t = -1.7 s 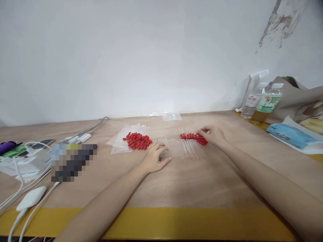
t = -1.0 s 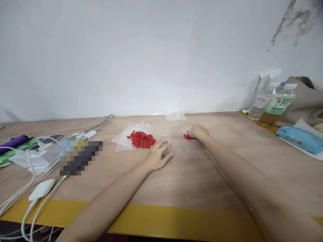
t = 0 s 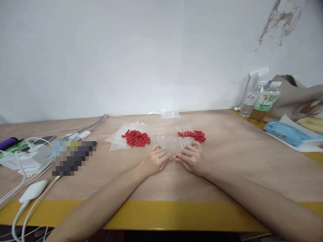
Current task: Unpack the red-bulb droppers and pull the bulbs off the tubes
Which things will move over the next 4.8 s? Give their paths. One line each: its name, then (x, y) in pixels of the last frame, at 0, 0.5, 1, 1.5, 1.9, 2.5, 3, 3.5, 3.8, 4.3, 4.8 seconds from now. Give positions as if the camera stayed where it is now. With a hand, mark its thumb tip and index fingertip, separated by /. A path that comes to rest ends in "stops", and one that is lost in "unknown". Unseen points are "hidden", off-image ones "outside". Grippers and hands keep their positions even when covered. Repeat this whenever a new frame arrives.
red rubber bulb: (174, 157) (180, 156) (203, 124) (198, 132) (198, 131) (199, 130) (200, 132) (205, 132) (206, 133) hidden hidden
clear dropper tube: (170, 157) (173, 155) (162, 137) (167, 143) hidden hidden hidden hidden hidden hidden hidden
red rubber bulb: hidden hidden hidden hidden (193, 135) (193, 135) (193, 135) (193, 135) (193, 135) (193, 134) (194, 128)
clear dropper tube: hidden hidden hidden hidden (190, 129) (190, 129) (190, 129) (190, 129) (190, 129) (189, 129) (192, 121)
left hand: (170, 158)/(171, 157) (167, 155)/(166, 157) (162, 141)/(168, 137) (172, 147)/(172, 147) (164, 152)/(165, 147) (162, 152)/(164, 150) (162, 153)/(164, 150) (163, 153)/(164, 150) (162, 153)/(164, 150) (162, 152)/(164, 146) (162, 153)/(164, 146)
right hand: (178, 158)/(177, 157) (184, 155)/(181, 154) (203, 125)/(203, 123) (199, 130)/(200, 131) (198, 126)/(199, 128) (196, 128)/(199, 129) (195, 132)/(199, 132) (199, 129)/(202, 133) (202, 127)/(204, 131) (189, 131)/(193, 130) (188, 121)/(191, 127)

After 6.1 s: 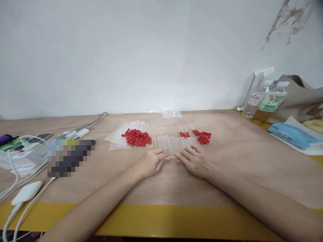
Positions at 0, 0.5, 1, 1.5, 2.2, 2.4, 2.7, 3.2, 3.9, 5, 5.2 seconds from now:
red rubber bulb: (178, 159) (199, 140) (198, 127) (202, 129) (208, 132) (207, 134) (207, 134) hidden hidden hidden hidden
clear dropper tube: (171, 157) (153, 137) (153, 141) (153, 146) hidden hidden hidden hidden hidden hidden hidden
red rubber bulb: (196, 132) (196, 132) (196, 132) (196, 132) (196, 132) (196, 132) (196, 132) (191, 135) (182, 141) (178, 162) (178, 162)
clear dropper tube: (191, 127) (191, 127) (191, 127) (191, 127) (191, 127) (191, 127) (191, 127) (186, 131) (175, 139) (173, 162) (172, 162)
left hand: (170, 158)/(168, 161) (150, 141)/(153, 140) (153, 143)/(155, 143) (153, 144)/(156, 142) (156, 146)/(157, 145) (156, 146)/(157, 145) (155, 146)/(157, 144) (155, 146)/(157, 144) (159, 148)/(161, 137) (170, 164)/(171, 165) (169, 162)/(166, 169)
right hand: (178, 159)/(179, 157) (200, 133)/(196, 130) (200, 134)/(198, 135) (201, 129)/(198, 127) (205, 129)/(207, 131) (203, 132)/(205, 133) (199, 129)/(202, 130) unknown

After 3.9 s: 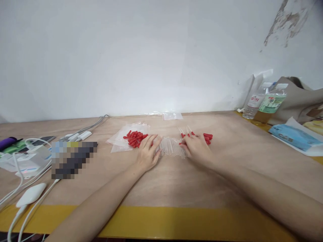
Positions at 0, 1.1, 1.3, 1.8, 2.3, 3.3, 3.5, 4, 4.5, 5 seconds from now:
red rubber bulb: (183, 143) (180, 164) (180, 164) (183, 160) (205, 126) (206, 135) hidden hidden hidden hidden
clear dropper tube: (176, 141) (175, 164) (174, 164) (175, 160) (172, 140) hidden hidden hidden hidden hidden
red rubber bulb: (193, 133) (193, 133) (193, 133) (193, 133) (193, 133) (193, 133) (195, 135) (190, 141) (185, 156) (183, 159)
clear dropper tube: (189, 128) (189, 128) (189, 128) (189, 128) (189, 128) (189, 128) (191, 129) (181, 139) (179, 155) (178, 158)
left hand: (161, 150)/(163, 139) (171, 166)/(173, 167) (171, 163)/(168, 171) (167, 160)/(167, 165) (167, 146)/(172, 143) (175, 156)/(177, 149) (173, 154)/(175, 147) (171, 150)/(169, 138) (175, 156)/(179, 153) (174, 159)/(174, 159)
right hand: (183, 143)/(184, 145) (182, 162)/(182, 161) (183, 162)/(182, 161) (187, 156)/(182, 156) (207, 127)/(207, 122) (196, 129)/(200, 129) (195, 135)/(197, 133) (187, 141)/(187, 138) (183, 157)/(180, 154) (183, 158)/(182, 157)

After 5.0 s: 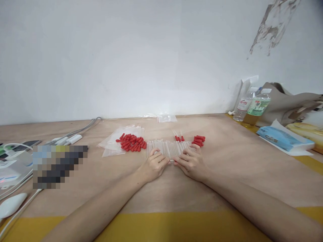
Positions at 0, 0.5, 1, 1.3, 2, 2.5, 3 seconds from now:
red rubber bulb: (175, 162) (194, 144) (198, 131) (199, 137) hidden hidden (200, 138)
clear dropper tube: (171, 161) (163, 150) (164, 139) (167, 146) hidden hidden hidden
clear dropper with red bulb: (182, 136) (182, 136) (182, 136) (182, 136) (182, 136) (179, 125) (172, 159)
left hand: (168, 162)/(168, 162) (160, 153)/(160, 155) (161, 145)/(165, 144) (169, 150)/(171, 148) (155, 158)/(157, 155) (155, 159)/(158, 155) (163, 164)/(168, 154)
right hand: (177, 161)/(175, 160) (193, 145)/(190, 143) (199, 132)/(200, 130) (198, 137)/(200, 137) (185, 133)/(188, 134) (180, 127)/(182, 130) (176, 161)/(175, 160)

